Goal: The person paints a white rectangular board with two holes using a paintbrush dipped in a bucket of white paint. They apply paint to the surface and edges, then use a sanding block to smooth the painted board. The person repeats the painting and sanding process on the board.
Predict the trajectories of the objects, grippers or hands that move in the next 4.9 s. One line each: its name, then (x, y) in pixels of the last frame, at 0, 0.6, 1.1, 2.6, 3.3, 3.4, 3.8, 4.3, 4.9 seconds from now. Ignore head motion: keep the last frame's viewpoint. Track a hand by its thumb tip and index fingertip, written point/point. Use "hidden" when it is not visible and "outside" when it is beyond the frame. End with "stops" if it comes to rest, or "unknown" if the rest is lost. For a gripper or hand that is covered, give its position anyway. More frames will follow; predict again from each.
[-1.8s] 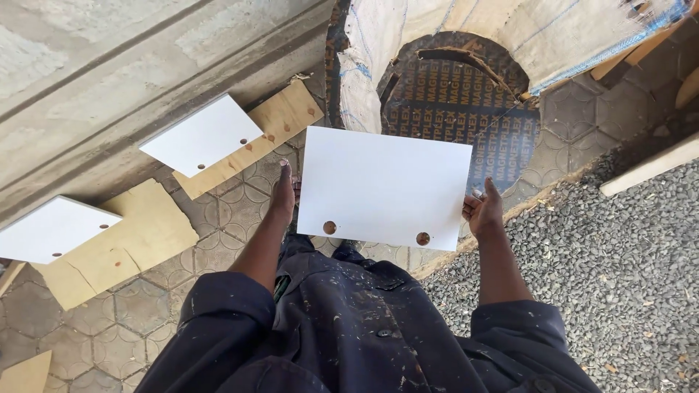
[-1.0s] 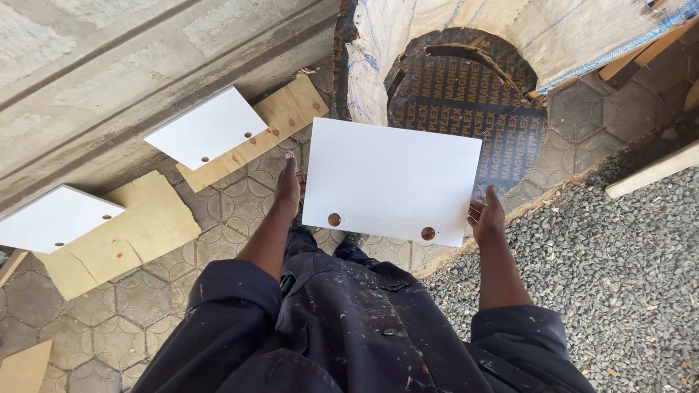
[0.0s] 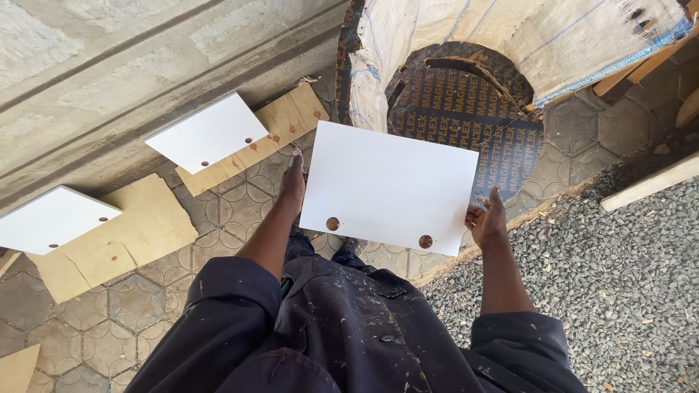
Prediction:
white board with two holes: (388, 187) (397, 181) (394, 185) outside hidden hidden hidden hidden hidden
left hand: (297, 149)/(311, 169) (301, 140)/(315, 160) (295, 141)/(308, 156) outside outside outside outside outside outside
right hand: (500, 187)/(483, 199) (499, 194)/(483, 204) (512, 203)/(506, 211) outside outside outside outside outside outside

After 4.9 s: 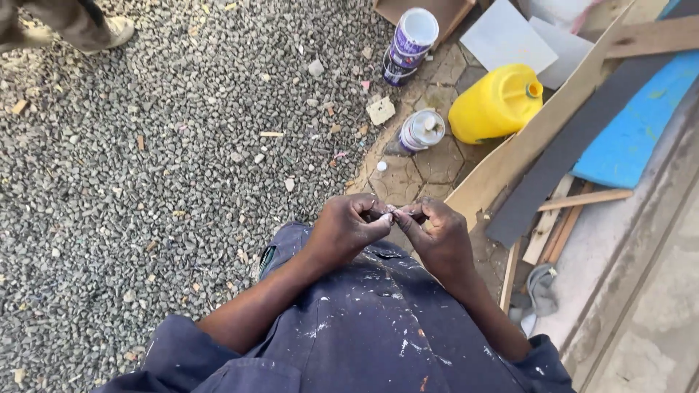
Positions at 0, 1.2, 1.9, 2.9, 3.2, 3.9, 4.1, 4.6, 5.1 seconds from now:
left hand: (389, 219)/(386, 215) outside outside outside outside outside outside outside outside
right hand: (397, 212)/(407, 212) outside outside outside outside outside outside outside outside

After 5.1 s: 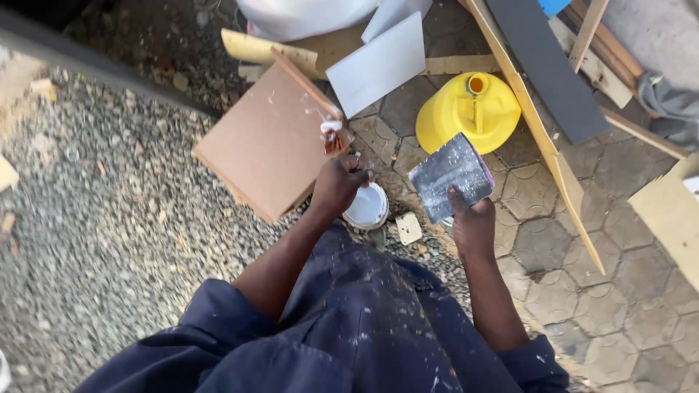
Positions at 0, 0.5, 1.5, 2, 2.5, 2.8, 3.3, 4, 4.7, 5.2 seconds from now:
dark sandpaper sheet: (450, 178) (384, 81) (391, 87) (410, 126) (408, 347) (367, 352) (327, 382) outside outside outside
plain white rectangular board: (377, 64) (378, 59) (389, 74) (362, 52) (313, 262) (308, 294) (290, 292) (295, 308) (319, 369) (320, 390)
left hand: (365, 174)/(371, 173) (353, 67)/(348, 74) (369, 63)/(364, 67) (328, 64)/(329, 62) (204, 332)/(223, 308) (240, 372)/(249, 320) (258, 358)/(241, 322) (256, 365)/(276, 334) outside outside
right hand: (457, 198)/(461, 195) (383, 91)/(380, 106) (388, 92)/(392, 97) (412, 135)/(412, 143) (408, 345)/(418, 326) (372, 350)/(379, 333) (336, 383)/(344, 370) outside outside outside

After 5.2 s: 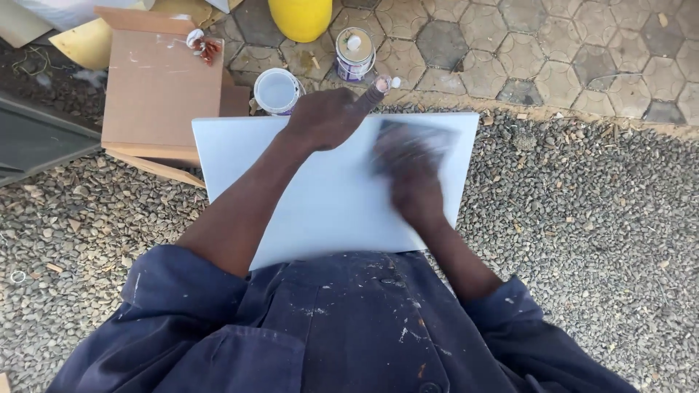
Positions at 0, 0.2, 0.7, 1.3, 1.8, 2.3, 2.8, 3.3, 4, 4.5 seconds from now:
dark sandpaper sheet: (413, 151) (385, 177) (439, 157) (405, 174) (402, 156) (390, 166) (373, 181) (404, 149) (374, 189) (483, 124)
plain white rectangular board: (337, 187) (343, 192) (320, 208) (302, 212) (303, 210) (303, 201) (304, 195) (306, 196) (308, 201) (306, 203)
left hand: (378, 82)/(349, 129) (400, 89)/(359, 140) (347, 113)/(319, 157) (320, 144)/(311, 143) (322, 135)/(317, 149) (321, 127)/(318, 141) (323, 123)/(314, 139) (324, 127)/(321, 137) (329, 135)/(325, 141) (350, 148)/(310, 141)
right hand: (395, 177)/(394, 165) (365, 211)/(352, 182) (414, 184)/(417, 153) (386, 165)/(428, 138) (388, 127)/(403, 137) (374, 140)/(388, 147) (349, 160)/(369, 171) (393, 121)/(408, 141) (346, 167)/(372, 178) (480, 107)/(495, 116)

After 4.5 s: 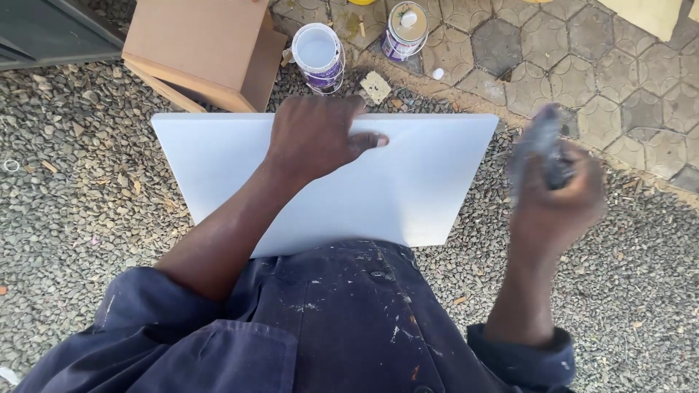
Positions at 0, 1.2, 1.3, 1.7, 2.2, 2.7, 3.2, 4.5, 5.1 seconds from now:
dark sandpaper sheet: (540, 155) (478, 140) (472, 138) (434, 136) (420, 127) (544, 80) (483, 124) (385, 179) (374, 180)
plain white rectangular board: (327, 183) (325, 187) (323, 186) (317, 183) (310, 177) (313, 172) (315, 179) stops
left hand: (390, 140)/(347, 119) (336, 80)/(329, 83) (339, 74)/(327, 85) (325, 70)/(315, 90) (326, 66)/(307, 98) (324, 59)/(310, 85) (339, 88)/(317, 95) (340, 93)/(329, 102) (341, 94)/(329, 107)
right hand: (544, 136)/(555, 150) (459, 158)/(477, 127) (451, 155)/(471, 126) (415, 161)/(402, 120) (402, 154)/(395, 128) (548, 108)/(563, 53) (490, 132)/(473, 101) (387, 138)/(409, 146) (372, 144)/(392, 154)

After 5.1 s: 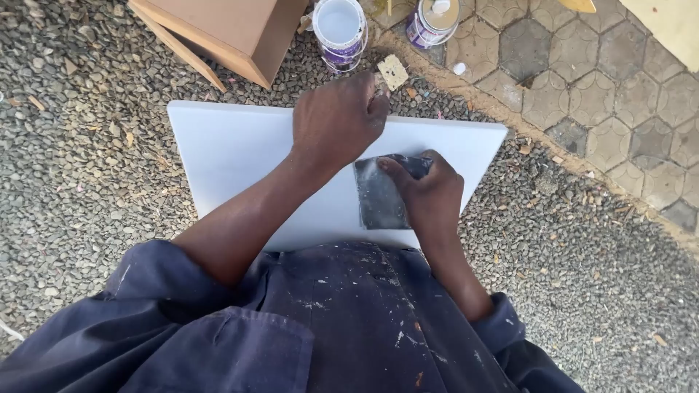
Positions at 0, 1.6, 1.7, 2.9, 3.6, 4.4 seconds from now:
dark sandpaper sheet: (389, 191) (424, 142) (564, 110) (462, 140) (552, 76) (356, 12)
plain white rectangular board: (331, 182) (337, 180) (336, 178) (325, 178) (325, 167) (224, 80)
left hand: (372, 98)/(356, 109) (375, 89)/(354, 106) (364, 90)/(340, 104) (357, 93)/(348, 120) (338, 79)/(308, 97) outside/(246, 12)
right hand: (394, 154)/(411, 166) (435, 162)/(414, 155) (576, 128)/(554, 140) (406, 171)/(398, 155) (570, 84)/(589, 44) (320, 39)/(346, 12)

